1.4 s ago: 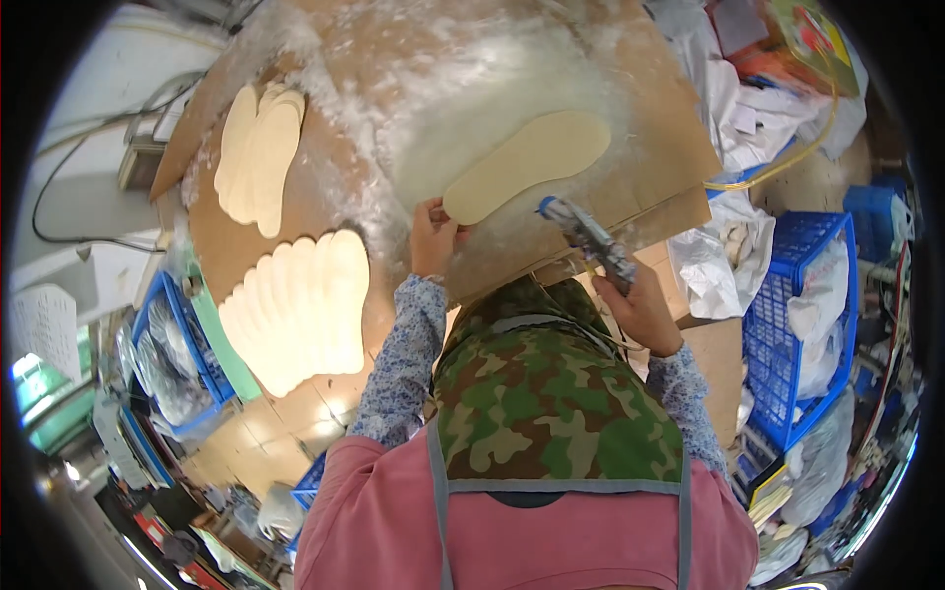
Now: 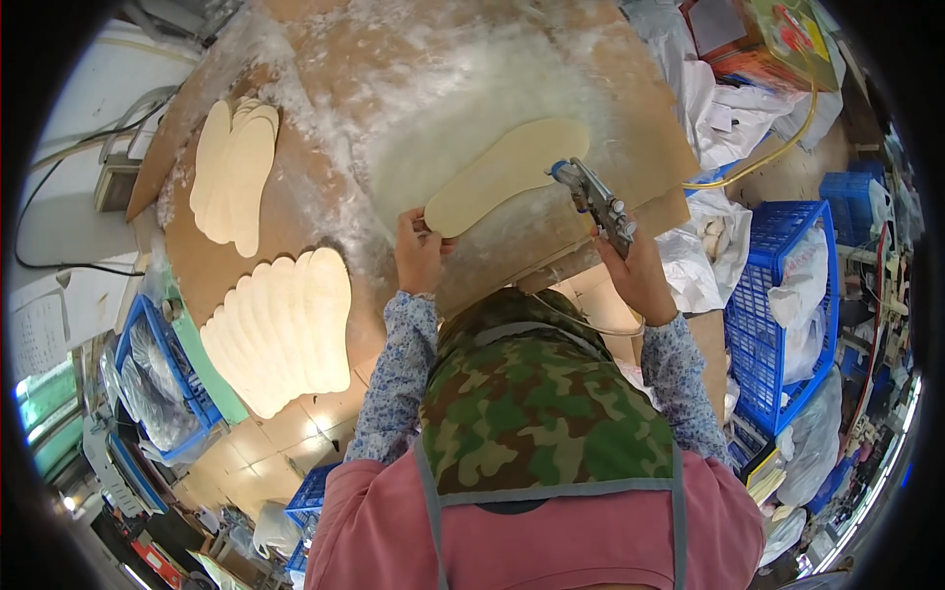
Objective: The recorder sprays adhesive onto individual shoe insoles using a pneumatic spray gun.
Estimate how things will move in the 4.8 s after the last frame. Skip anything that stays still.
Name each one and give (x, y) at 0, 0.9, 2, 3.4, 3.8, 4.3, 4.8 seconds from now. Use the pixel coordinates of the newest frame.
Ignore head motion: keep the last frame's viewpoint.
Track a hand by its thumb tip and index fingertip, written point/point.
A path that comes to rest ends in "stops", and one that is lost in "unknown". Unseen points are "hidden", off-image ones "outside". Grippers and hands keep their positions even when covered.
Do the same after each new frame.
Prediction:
metal pneumatic spray gun: (595, 199) (600, 212) (566, 249) (667, 136) (635, 143) stops
cream shoe insole: (506, 171) (506, 171) (507, 171) (430, 192) (339, 308) (340, 311) (349, 313)
left hand: (434, 230)/(426, 212) (437, 229)/(425, 214) (434, 236)/(429, 210) (379, 257)/(365, 232) (348, 385)/(338, 380) (359, 385)/(353, 381) (354, 399)/(347, 394)
right hand: (602, 244)/(604, 220) (601, 253)/(609, 235) (579, 286)/(586, 264) (666, 144)/(657, 145) (665, 155)/(682, 154) (372, 334)/(373, 329) (362, 328)/(365, 321)

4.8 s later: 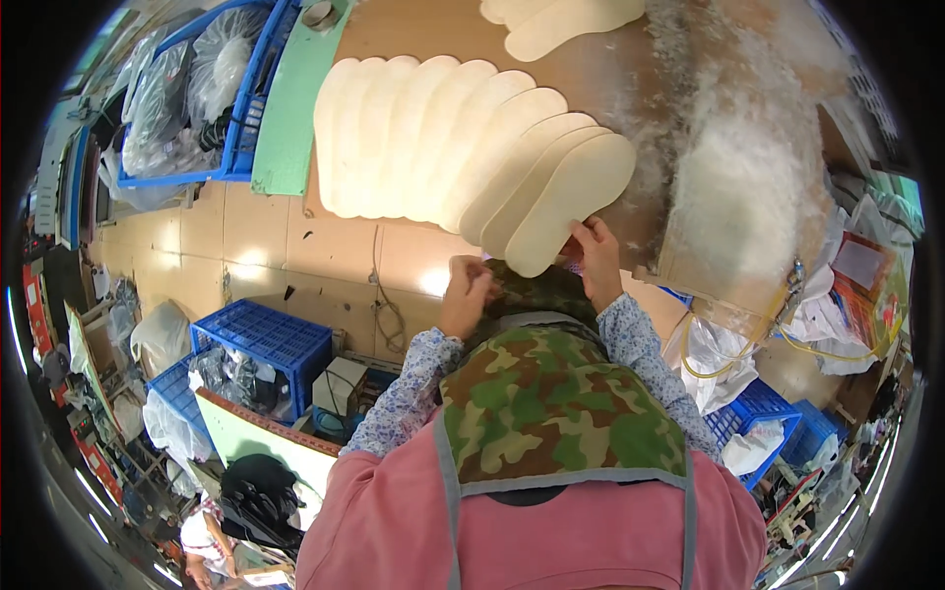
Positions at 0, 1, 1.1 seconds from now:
cream shoe insole: (569, 199) (565, 140) (564, 139)
fanned row of cream insoles: (436, 145) (436, 165) (437, 165)
left hand: (483, 275)/(476, 263) (364, 249)/(352, 219) (371, 259)/(358, 229)
right hand: (575, 223)/(571, 218) (609, 148)/(560, 141) (609, 139)/(557, 134)

